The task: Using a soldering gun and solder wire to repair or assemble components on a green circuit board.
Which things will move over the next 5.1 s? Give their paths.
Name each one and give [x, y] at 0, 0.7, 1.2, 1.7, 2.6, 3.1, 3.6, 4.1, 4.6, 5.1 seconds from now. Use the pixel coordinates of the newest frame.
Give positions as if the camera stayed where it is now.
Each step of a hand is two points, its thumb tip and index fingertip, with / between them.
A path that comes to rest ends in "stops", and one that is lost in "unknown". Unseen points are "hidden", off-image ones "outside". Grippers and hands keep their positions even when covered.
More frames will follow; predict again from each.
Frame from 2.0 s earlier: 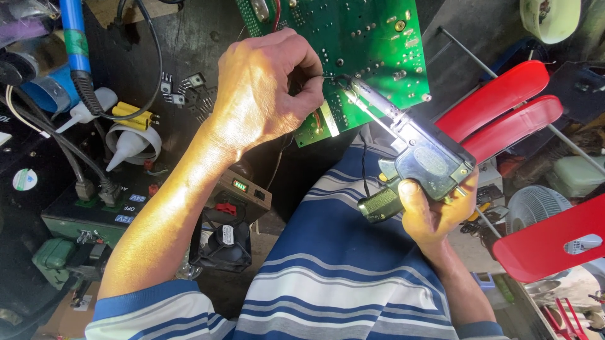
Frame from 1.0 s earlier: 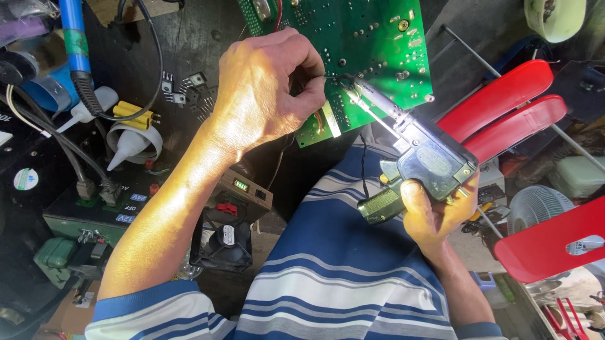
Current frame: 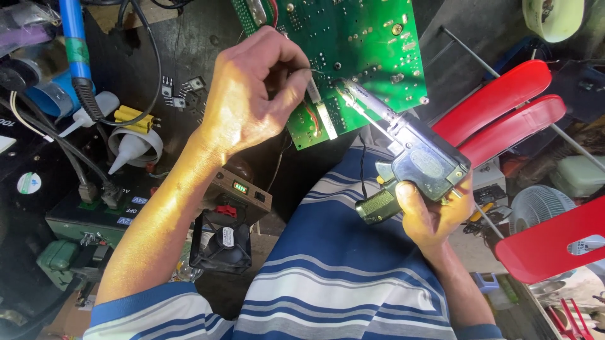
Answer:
thin solder wire: [316, 72] [274, 62] [283, 67] [285, 68] [285, 69] [287, 70] [287, 69] [288, 69] [307, 82] [325, 84]
left hand: [301, 72]/[300, 79] [260, 66]/[258, 65] [271, 69]/[267, 71] [272, 70]/[267, 72] [269, 70]/[265, 72] [270, 73]/[265, 75] [271, 72]/[264, 75] [272, 73]/[265, 75] [290, 87]/[289, 84] [308, 94]/[304, 94]

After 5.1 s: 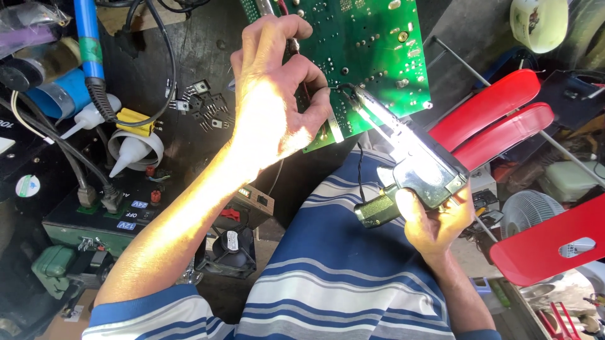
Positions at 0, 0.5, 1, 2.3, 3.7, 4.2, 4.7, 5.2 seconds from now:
black soldering gun: [422, 168] [422, 168] [444, 163] [429, 160] [432, 161] [434, 159] [434, 161] [431, 163]
thin solder wire: [333, 88] [331, 87] [339, 90] [264, 101] [327, 89] [321, 76] [310, 76] [288, 66]
small black fan with brown battery pack: [231, 241] [231, 241] [231, 241] [218, 250] stops
left hand: [318, 97]/[315, 97] [319, 94]/[315, 95] [322, 96]/[311, 97] [250, 264]/[196, 250] [306, 98]/[307, 82] [319, 84]/[310, 78] [297, 80]/[300, 83] [273, 71]/[275, 58]
right hand: [405, 189]/[438, 161] [405, 188]/[432, 162] [431, 181]/[449, 165] [416, 188]/[435, 152] [417, 181]/[435, 156] [421, 181]/[440, 154] [419, 184]/[441, 154] [416, 185]/[443, 158]

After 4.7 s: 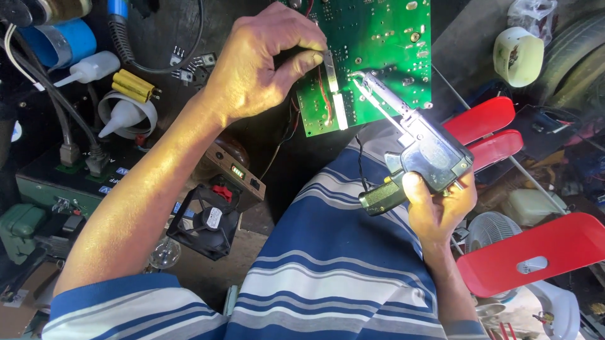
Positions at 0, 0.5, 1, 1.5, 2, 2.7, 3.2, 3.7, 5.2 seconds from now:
black soldering gun: [429, 153] [426, 155] [426, 155] [432, 158] [431, 154] [426, 156] [428, 153] [427, 153] [438, 165]
thin solder wire: [327, 55] [306, 42] [305, 32] [305, 35] [304, 42] [305, 43] [307, 43] [306, 42] [316, 71]
left hand: [317, 54]/[320, 56] [296, 39]/[299, 28] [296, 34]/[285, 28] [294, 32]/[284, 29] [294, 36]/[289, 33] [294, 35]/[290, 31] [296, 35]/[293, 32] [297, 35]/[292, 32] [307, 66]/[305, 68]
right hand: [413, 174]/[436, 147] [410, 175]/[437, 151] [410, 176]/[434, 151] [413, 181]/[432, 162] [414, 176]/[438, 151] [410, 177]/[432, 155] [415, 177]/[431, 152] [413, 176]/[430, 152] [421, 190]/[442, 170]

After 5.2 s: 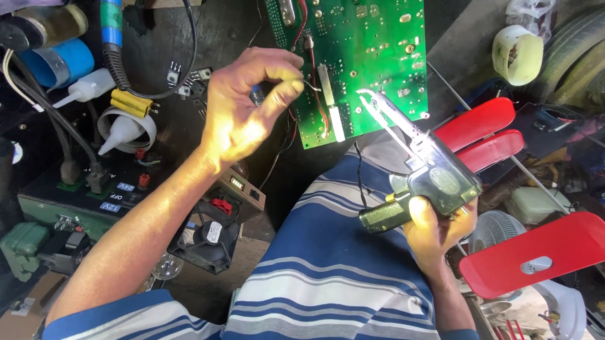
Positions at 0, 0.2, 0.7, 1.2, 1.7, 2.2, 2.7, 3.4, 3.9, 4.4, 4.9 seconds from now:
black soldering gun: [436, 176] [426, 173] [427, 173] [431, 174] [425, 175] stops
thin solder wire: [310, 87] [322, 102] [304, 104] [329, 98] [346, 94] stops
left hand: [300, 86]/[299, 87] [314, 102]/[308, 101] [296, 103]/[291, 102] [321, 101]/[318, 100] [333, 96]/[331, 95] [333, 95]/[332, 96] [332, 96]/[328, 97] [335, 94]/[329, 97] [336, 93]/[331, 98] [336, 93]/[332, 97] [333, 100]/[328, 100]
right hand: [419, 200]/[440, 181] [412, 194]/[432, 171] [411, 192]/[431, 171] [414, 193]/[434, 172] [409, 194]/[429, 172] [410, 194]/[430, 173] [411, 195]/[435, 171] [406, 193]/[430, 168] stops

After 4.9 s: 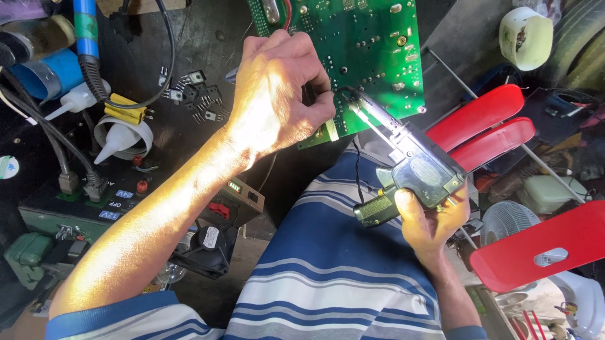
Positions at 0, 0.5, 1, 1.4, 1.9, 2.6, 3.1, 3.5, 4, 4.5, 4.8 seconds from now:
black soldering gun: [422, 170] [420, 170] [421, 170] [421, 170] [422, 170] [491, 177] [481, 117] [503, 125] [543, 159] [540, 167] [549, 166]
thin solder wire: [336, 92] [333, 89] [332, 88] [332, 89] [332, 90] [319, 107] [335, 154] [284, 121] [202, 69] [202, 69] [218, 62]
left hand: [323, 99]/[317, 99] [324, 88]/[317, 93] [326, 87]/[320, 95] [326, 88]/[322, 95] [326, 91]/[322, 96] [319, 108]/[319, 104] [347, 162]/[346, 150] [246, 66]/[270, 55] [172, 213]/[184, 190] [203, 86]/[213, 112] [218, 34]/[210, 57]
right hand: [405, 189]/[428, 163] [403, 190]/[424, 165] [403, 190]/[424, 166] [403, 189]/[425, 165] [405, 189]/[426, 163] [472, 199]/[483, 167] [387, 161]/[405, 158] [467, 163]/[424, 144] [479, 174]/[490, 134] [476, 178]/[489, 146] [481, 181]/[486, 152]

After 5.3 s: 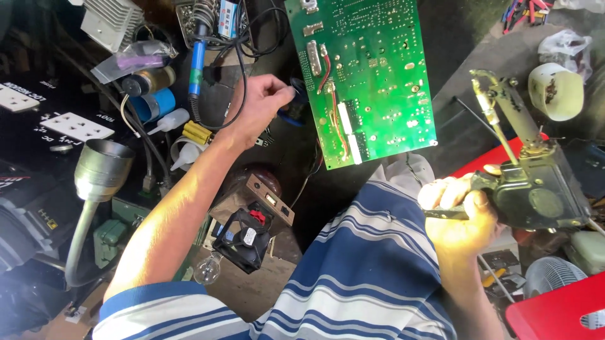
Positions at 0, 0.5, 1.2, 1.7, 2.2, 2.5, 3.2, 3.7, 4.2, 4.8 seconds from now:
black soldering gun: [534, 184] [531, 189] [513, 183] [494, 179] [465, 164] [480, 163] [507, 166] [455, 186] [449, 180] [448, 180]
thin solder wire: [295, 92] [288, 68] [284, 94] [333, 155] [381, 155] [384, 154] [350, 117] stops
blue solder spool: [295, 102] [286, 102] [280, 121] [306, 119] [306, 119] [306, 119] hidden hidden hidden hidden
left hand: [293, 90]/[289, 101] [275, 75]/[266, 94] [256, 117]/[267, 121] [310, 151]/[318, 156] [368, 154]/[376, 153] [369, 157]/[371, 162] [336, 117]/[346, 118] [347, 110]/[342, 109] stops
right hand: [476, 197]/[484, 172] [472, 201]/[478, 175] [450, 198]/[456, 187] [425, 190]/[431, 183] [402, 162]/[407, 160] [407, 157]/[411, 160] [486, 187]/[459, 175] [444, 200]/[447, 192] [439, 191]/[444, 180] [437, 190]/[440, 183]

